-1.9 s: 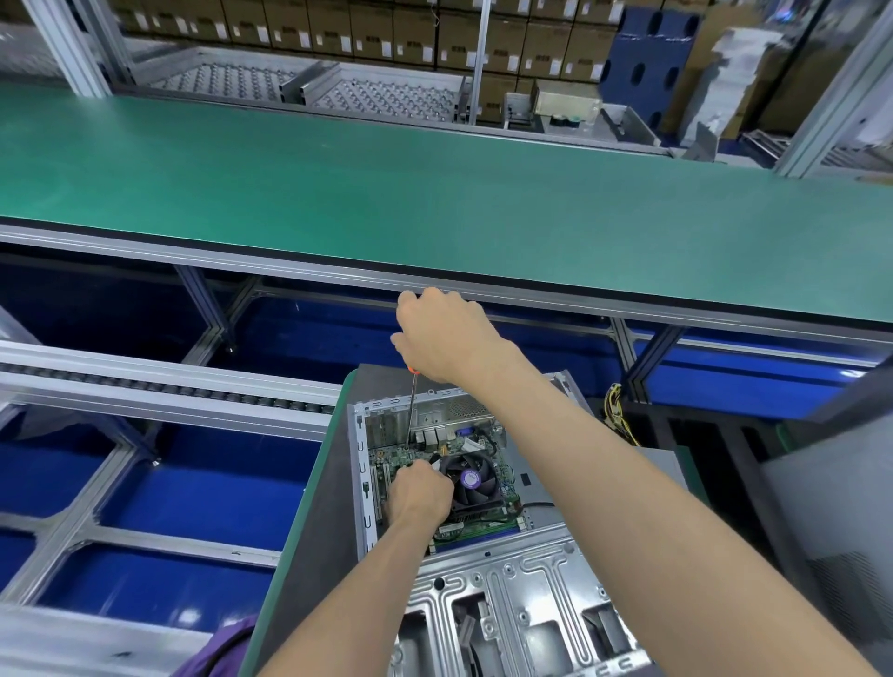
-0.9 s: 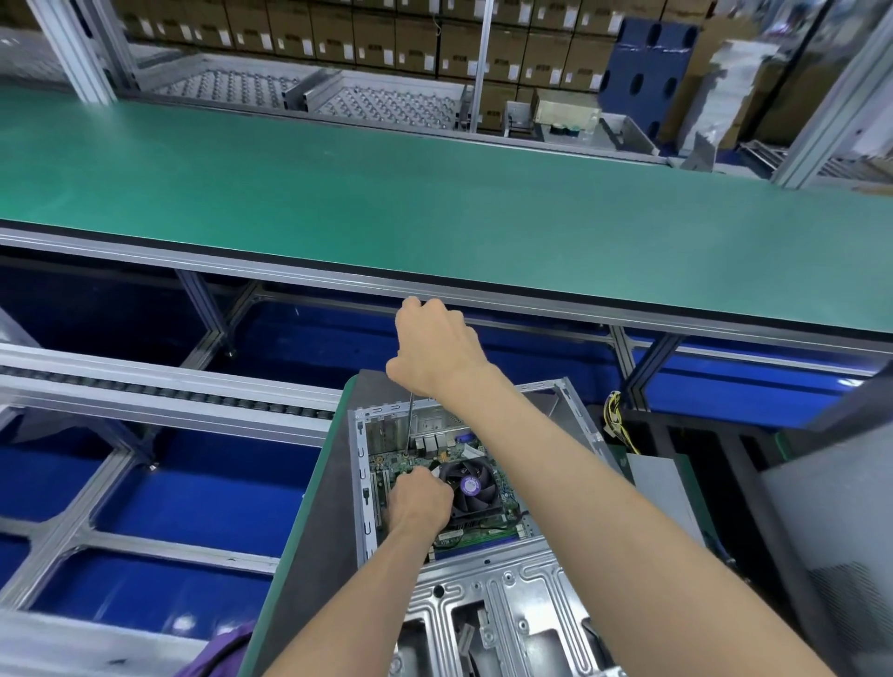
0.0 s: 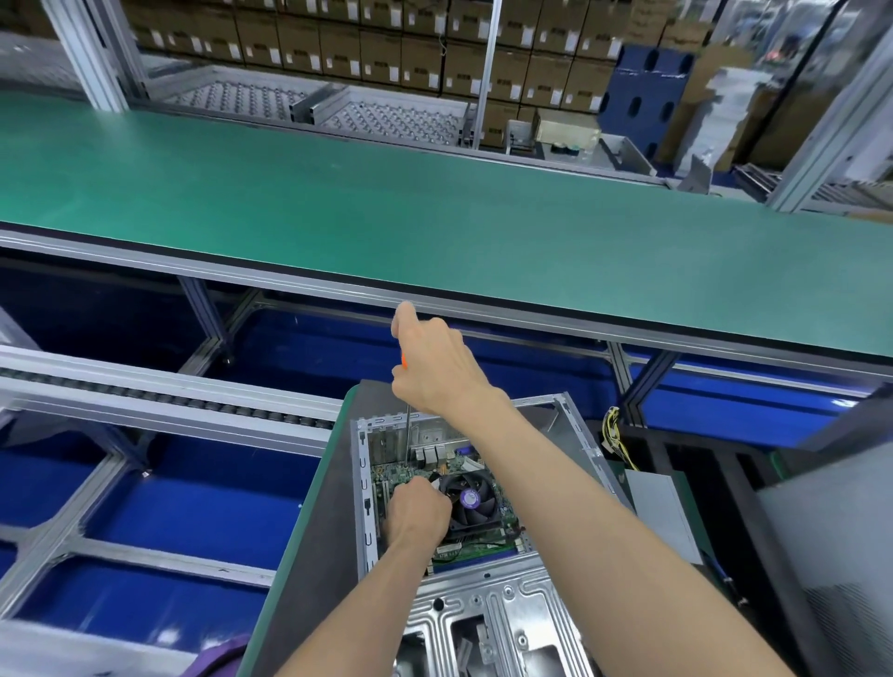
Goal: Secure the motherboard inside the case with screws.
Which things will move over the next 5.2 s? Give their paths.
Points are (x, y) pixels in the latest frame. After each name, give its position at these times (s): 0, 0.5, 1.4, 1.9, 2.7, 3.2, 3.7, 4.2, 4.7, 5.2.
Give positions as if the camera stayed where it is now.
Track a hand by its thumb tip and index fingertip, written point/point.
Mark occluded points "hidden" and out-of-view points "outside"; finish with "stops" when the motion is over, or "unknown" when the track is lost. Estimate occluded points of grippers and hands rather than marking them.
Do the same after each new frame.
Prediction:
orange-handled screwdriver: (406, 374) (431, 390) (492, 343) (521, 330) (523, 328) (522, 335) (507, 337) (451, 358) (421, 379) (409, 368)
left hand: (423, 495)/(429, 505) (422, 497)/(427, 506) (395, 451)/(445, 449) (437, 445)/(452, 451) (437, 453)/(447, 450) (429, 448)/(439, 442) (428, 463)/(430, 442) (419, 432)/(420, 433) (395, 435)/(393, 432) (393, 434)/(388, 430)
right hand: (405, 365)/(403, 331) (414, 404)/(422, 428) (469, 357)/(461, 399) (500, 339)/(488, 379) (499, 335)/(485, 375) (495, 344)/(484, 379) (487, 344)/(481, 382) (435, 362)/(445, 378) (407, 352)/(433, 339) (390, 364)/(407, 345)

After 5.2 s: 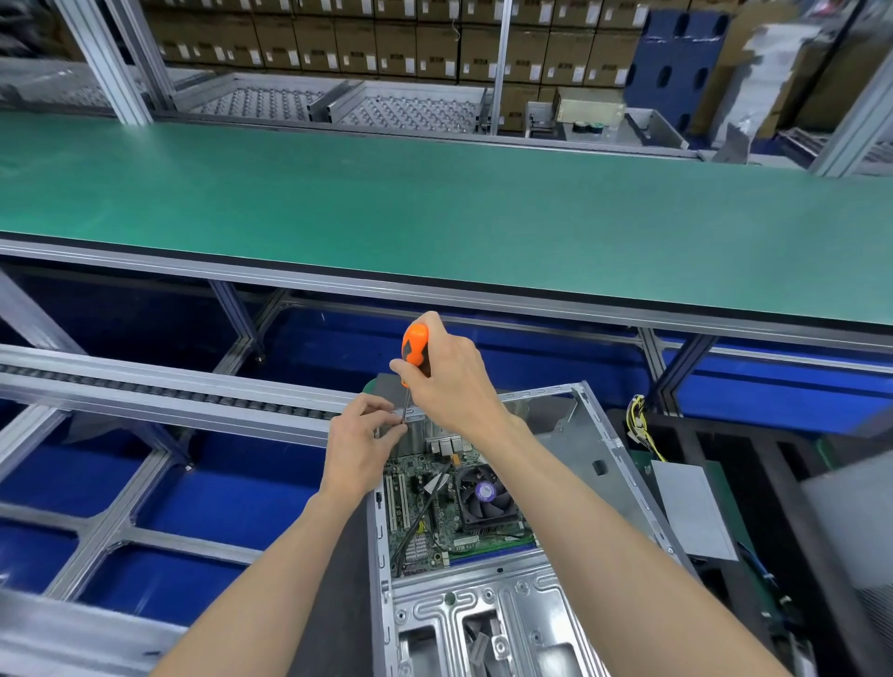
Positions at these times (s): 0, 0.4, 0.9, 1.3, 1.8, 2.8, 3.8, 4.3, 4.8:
orange-handled screwdriver: (412, 360) (406, 361) (394, 363) (396, 358) (391, 359) (398, 406) stops
right hand: (392, 357)/(409, 337) (391, 362)/(403, 336) (394, 372)/(391, 343) (398, 367)/(392, 339) (380, 355)/(393, 334) (380, 345)/(394, 341) (379, 354)/(388, 344) (383, 361)/(389, 346) (374, 353)/(385, 342)

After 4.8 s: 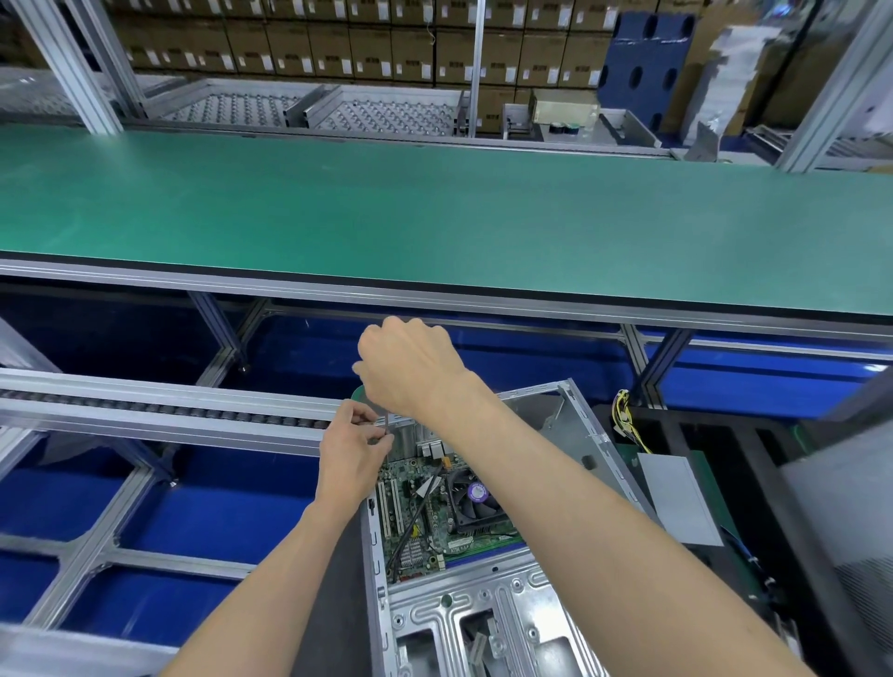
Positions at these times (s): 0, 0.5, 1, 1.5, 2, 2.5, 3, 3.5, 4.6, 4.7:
left hand: (390, 434)/(379, 426) (391, 433)/(388, 435) (389, 435)/(388, 442) (392, 435)/(389, 440) (389, 435)/(385, 444) (390, 432)/(379, 429) (391, 433)/(378, 425) (388, 435)/(381, 430) (390, 435)/(374, 419) (390, 434)/(374, 419)
right hand: (362, 359)/(372, 348) (376, 381)/(377, 352) (370, 362)/(378, 354) (373, 364)/(383, 352) (369, 382)/(369, 355) (370, 351)/(380, 341) (365, 366)/(377, 345) (377, 380)/(375, 352) (372, 372)/(374, 350) (374, 366)/(377, 352)

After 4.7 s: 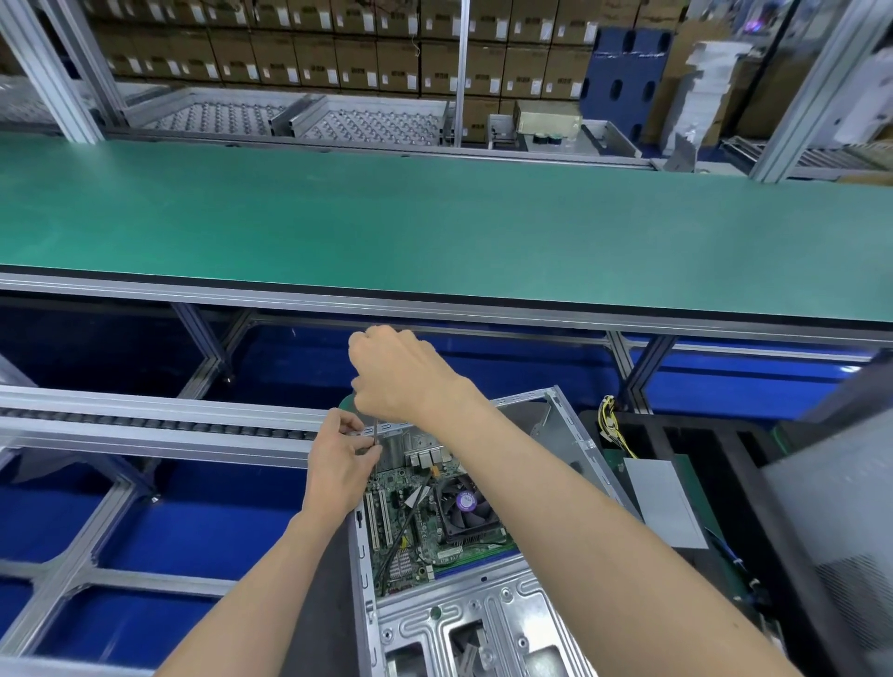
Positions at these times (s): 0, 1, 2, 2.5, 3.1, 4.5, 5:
right hand: (360, 377)/(363, 363) (359, 365)/(368, 360) (372, 387)/(368, 365) (365, 379)/(363, 363) (368, 353)/(377, 357) (354, 382)/(363, 362) (359, 389)/(354, 364)

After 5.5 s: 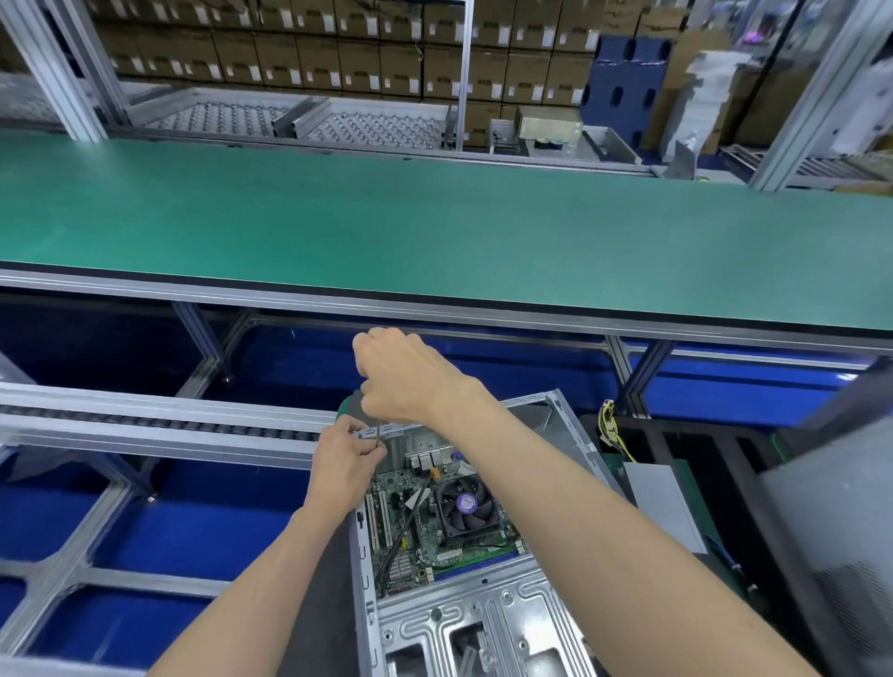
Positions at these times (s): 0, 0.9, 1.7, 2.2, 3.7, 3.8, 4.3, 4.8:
orange-handled screwdriver: (378, 427) (377, 424) (376, 430) (376, 432) (438, 357) (454, 352) (556, 389) (530, 407)
left hand: (381, 444)/(368, 438) (378, 442)/(366, 439) (375, 442)/(369, 458) (379, 441)/(374, 468) (421, 429)/(434, 432) (440, 439)/(450, 437) (429, 480)/(415, 479) (423, 463)/(383, 474)
right hand: (370, 382)/(369, 366) (369, 375)/(371, 362) (363, 385)/(363, 366) (359, 389)/(353, 361) (424, 410)/(428, 425) (436, 399)/(443, 426) (522, 425)/(516, 453) (530, 428)/(532, 453)

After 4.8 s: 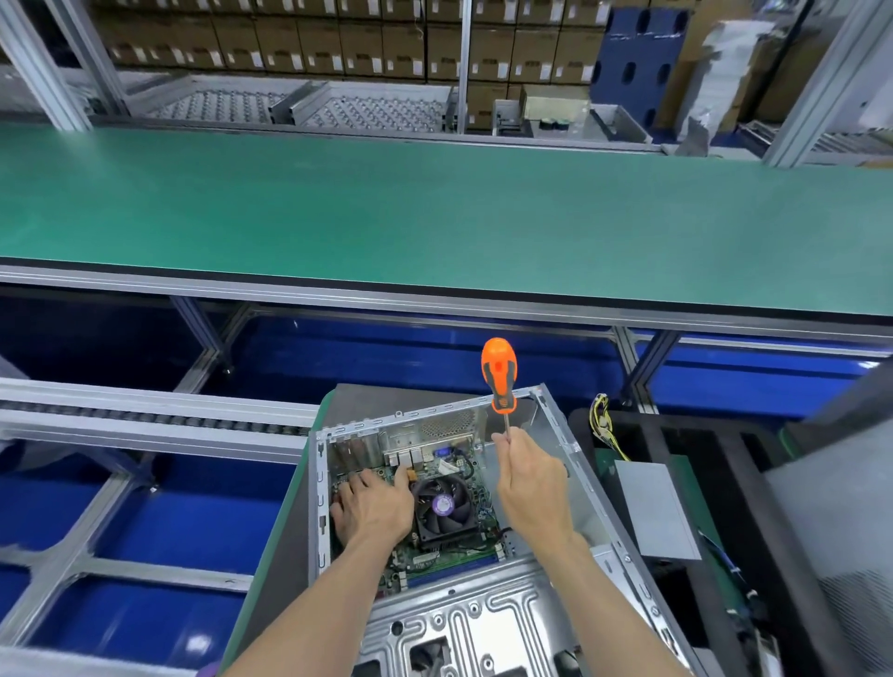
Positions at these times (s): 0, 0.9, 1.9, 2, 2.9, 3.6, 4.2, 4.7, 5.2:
orange-handled screwdriver: (504, 406) (497, 405) (521, 398) (520, 399) (542, 400) (550, 404) (548, 404) (544, 427) (489, 414)
open metal computer case with motherboard: (470, 564) (470, 564) (470, 564) (470, 564) (470, 564) (470, 564) (470, 564) (471, 572) (415, 558)
left hand: (398, 463)/(359, 473) (393, 467)/(383, 479) (480, 468)/(473, 459) (476, 469)/(472, 462) (494, 512)/(496, 515) (488, 522)/(509, 533) (492, 518)/(511, 523) (450, 426)/(486, 404) (375, 414)/(402, 384)
right hand: (502, 430)/(505, 456) (501, 433)/(505, 458) (512, 429)/(516, 455) (512, 429)/(515, 456) (528, 436)/(524, 466) (532, 439)/(527, 473) (533, 440)/(528, 473) (541, 451)/(538, 480) (491, 440)/(498, 469)

